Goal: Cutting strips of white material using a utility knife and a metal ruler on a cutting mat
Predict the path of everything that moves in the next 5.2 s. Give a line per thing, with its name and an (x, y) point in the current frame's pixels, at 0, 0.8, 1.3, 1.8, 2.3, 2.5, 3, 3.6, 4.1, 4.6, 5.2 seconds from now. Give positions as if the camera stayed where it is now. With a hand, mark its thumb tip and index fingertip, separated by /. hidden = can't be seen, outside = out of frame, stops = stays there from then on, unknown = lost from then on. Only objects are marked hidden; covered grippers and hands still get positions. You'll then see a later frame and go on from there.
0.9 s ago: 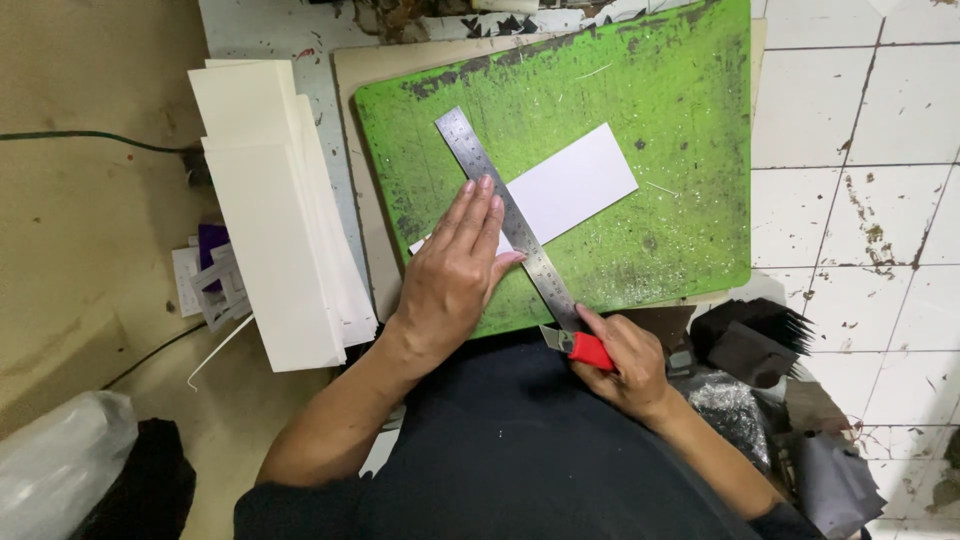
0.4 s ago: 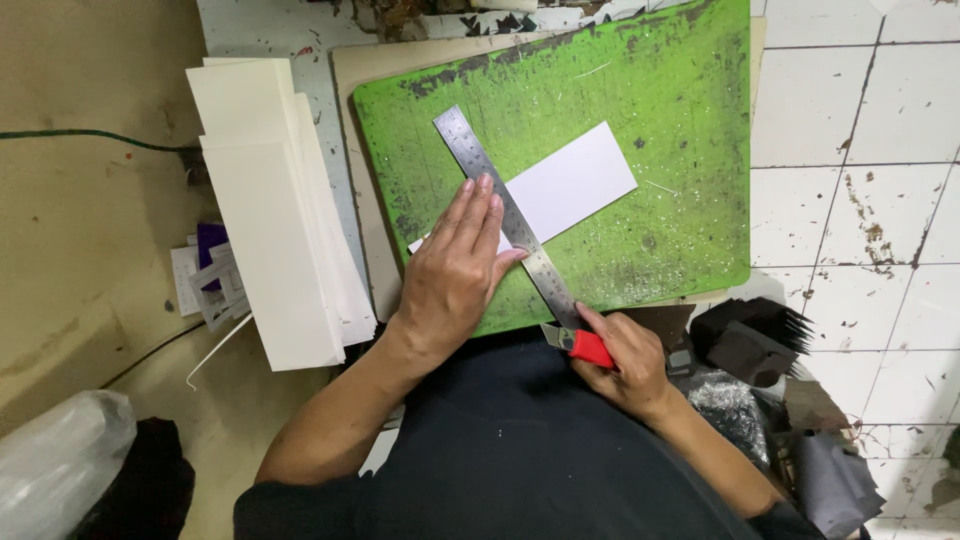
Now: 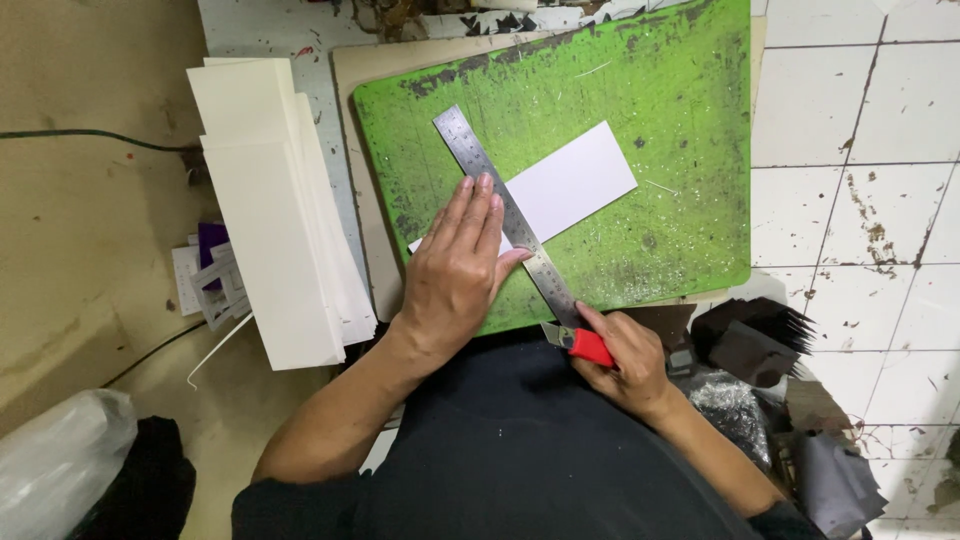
red utility knife: (585, 345) (559, 248) (541, 231) (561, 267) (564, 250) (541, 226) (549, 253) (554, 242) (534, 228) (578, 296) (530, 227)
left hand: (531, 250)/(499, 202) (530, 258)/(500, 205) (510, 240)/(499, 208) (505, 240)/(500, 205) (524, 259)/(503, 203) (521, 249)/(498, 205) (508, 234)/(499, 202) (526, 261)/(499, 209) (493, 233)/(499, 208) (534, 263)/(498, 200) (498, 230)/(499, 210)
right hand: (573, 344)/(577, 309) (598, 316)/(576, 257) (590, 290)/(550, 231) (614, 340)/(571, 272) (614, 327)/(585, 265) (599, 304)/(555, 231) (603, 325)/(561, 260) (613, 325)/(572, 252) (597, 299)/(539, 231) (645, 378)/(593, 299) (599, 294)/(542, 231)

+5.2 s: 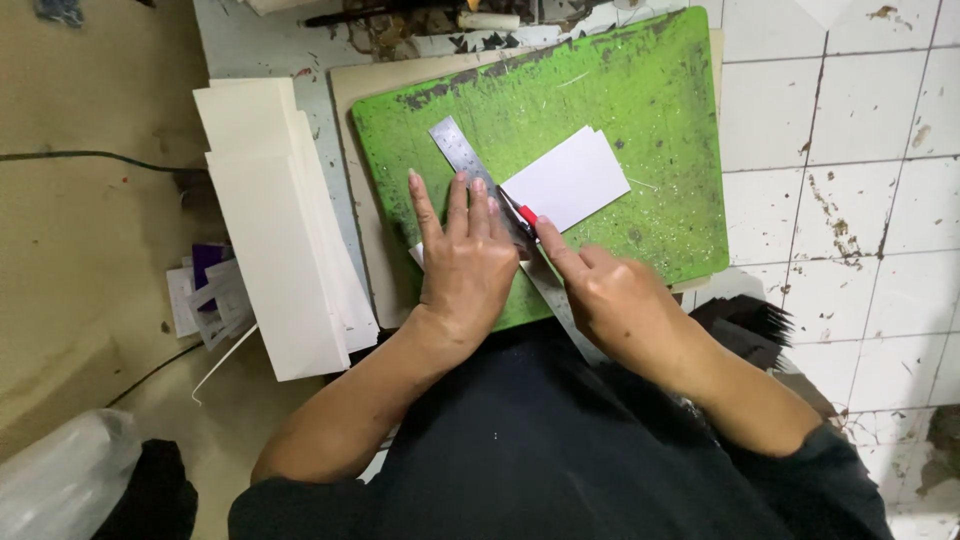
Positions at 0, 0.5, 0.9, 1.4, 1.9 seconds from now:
red utility knife: (528, 218) (573, 286) (529, 204) (566, 274) (526, 202)
left hand: (498, 222)/(498, 203) (528, 252)/(495, 200) (517, 242)/(495, 203) (524, 251)/(496, 198) (516, 247)/(497, 201)
right hand: (597, 277)/(540, 219) (620, 357)/(590, 293) (590, 269)/(544, 207) (622, 342)/(583, 281) (585, 260)/(546, 203)

